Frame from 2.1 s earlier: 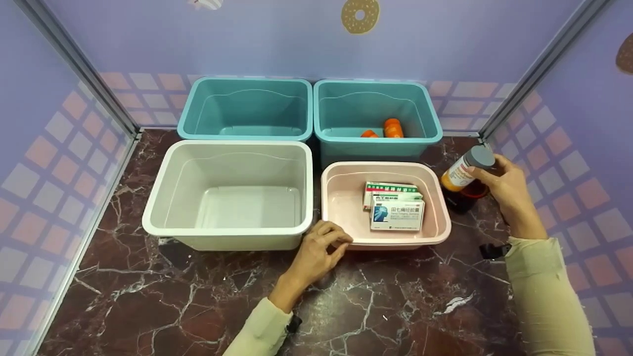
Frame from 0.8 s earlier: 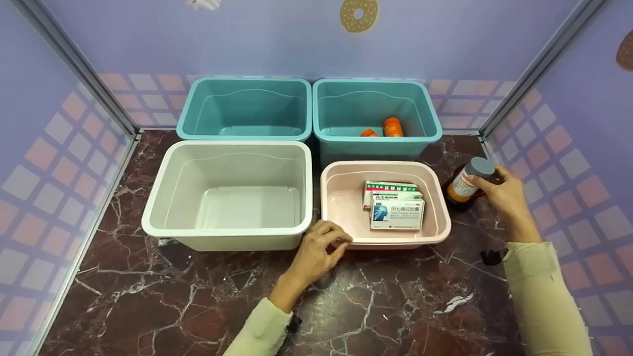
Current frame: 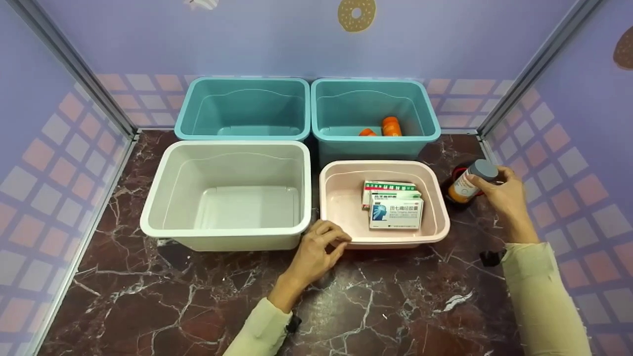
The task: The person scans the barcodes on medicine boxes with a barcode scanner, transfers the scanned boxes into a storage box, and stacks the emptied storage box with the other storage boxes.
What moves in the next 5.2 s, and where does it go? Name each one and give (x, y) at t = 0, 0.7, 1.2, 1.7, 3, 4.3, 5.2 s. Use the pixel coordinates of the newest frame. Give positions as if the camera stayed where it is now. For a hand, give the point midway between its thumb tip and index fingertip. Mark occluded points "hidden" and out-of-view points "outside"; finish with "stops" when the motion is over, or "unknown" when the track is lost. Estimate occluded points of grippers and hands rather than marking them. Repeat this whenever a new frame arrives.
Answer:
medicine bottle with grey cap: (472, 182) (474, 181) (470, 178) (466, 178) (463, 177) (465, 175) (463, 156)
right hand: (475, 169) (475, 169) (474, 167) (471, 169) (468, 169) (468, 165) (465, 148)

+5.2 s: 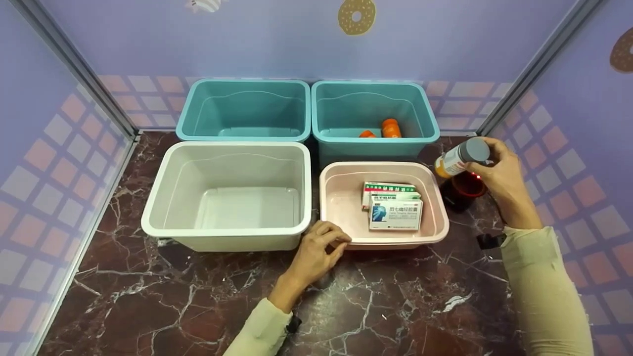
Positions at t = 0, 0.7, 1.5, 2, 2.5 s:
medicine bottle with grey cap: (462, 157) (456, 144) (445, 128) (437, 121) (429, 118)
right hand: (464, 149) (458, 136) (448, 121) (439, 113) (432, 109)

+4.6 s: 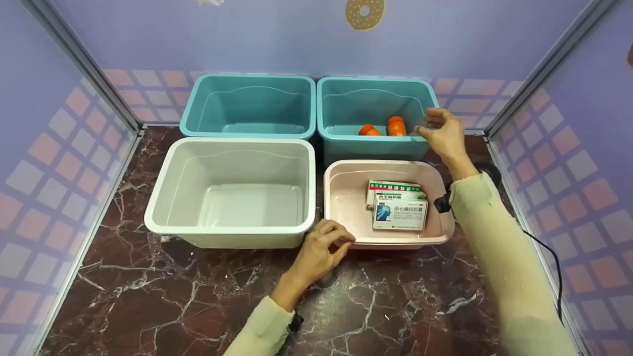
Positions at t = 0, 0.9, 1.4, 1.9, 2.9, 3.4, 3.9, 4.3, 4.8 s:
right hand: (417, 117) (415, 129) (414, 143) (409, 161) (398, 194) (397, 198) (396, 202) (397, 206) (395, 208)

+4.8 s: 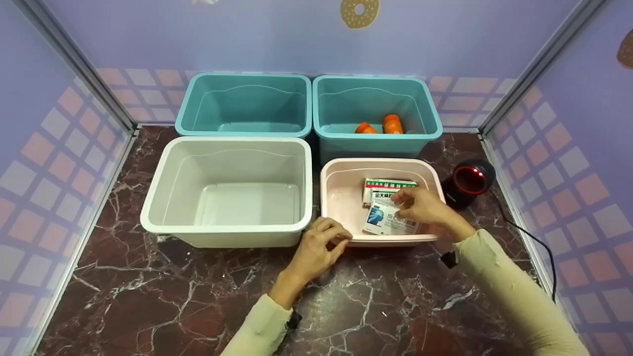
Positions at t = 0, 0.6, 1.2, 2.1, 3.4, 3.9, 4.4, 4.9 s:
white and blue medicine box: (391, 220) (390, 220) (391, 222) (390, 218) (411, 194) (427, 188) (444, 184) (461, 185)
right hand: (392, 205) (390, 207) (392, 214) (392, 210) (414, 181) (429, 174) (448, 170) (466, 171)

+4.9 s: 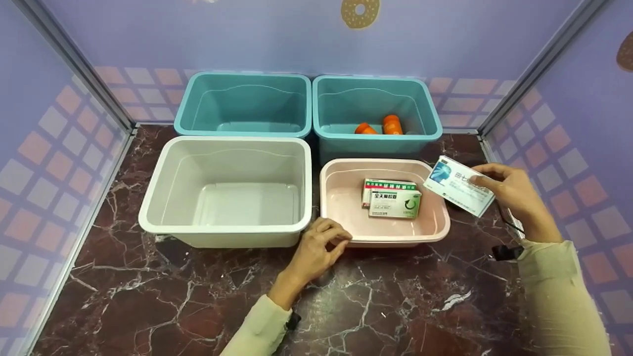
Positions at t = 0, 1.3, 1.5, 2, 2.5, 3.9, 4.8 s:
white and blue medicine box: (461, 186) (478, 195) (477, 198) (471, 208) (466, 213) (475, 196) (463, 182)
right hand: (466, 172) (483, 181) (481, 185) (473, 194) (467, 197) (480, 181) (467, 168)

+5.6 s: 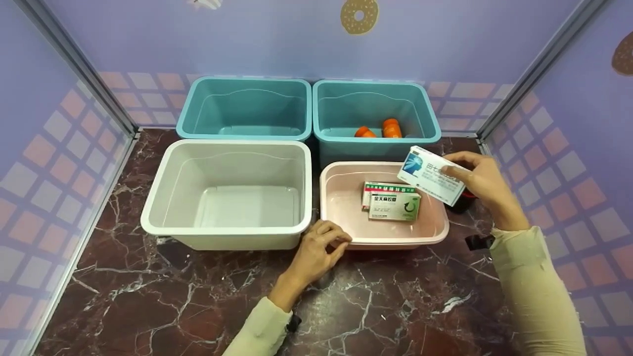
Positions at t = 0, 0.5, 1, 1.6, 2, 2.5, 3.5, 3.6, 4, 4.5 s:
white and blue medicine box: (433, 176) (412, 167) (393, 157) (374, 145) (365, 140) (348, 130) (321, 120) (317, 120) (305, 117) (290, 114)
right hand: (439, 161) (418, 154) (399, 145) (379, 134) (369, 128) (353, 120) (323, 109) (320, 109) (307, 107) (293, 105)

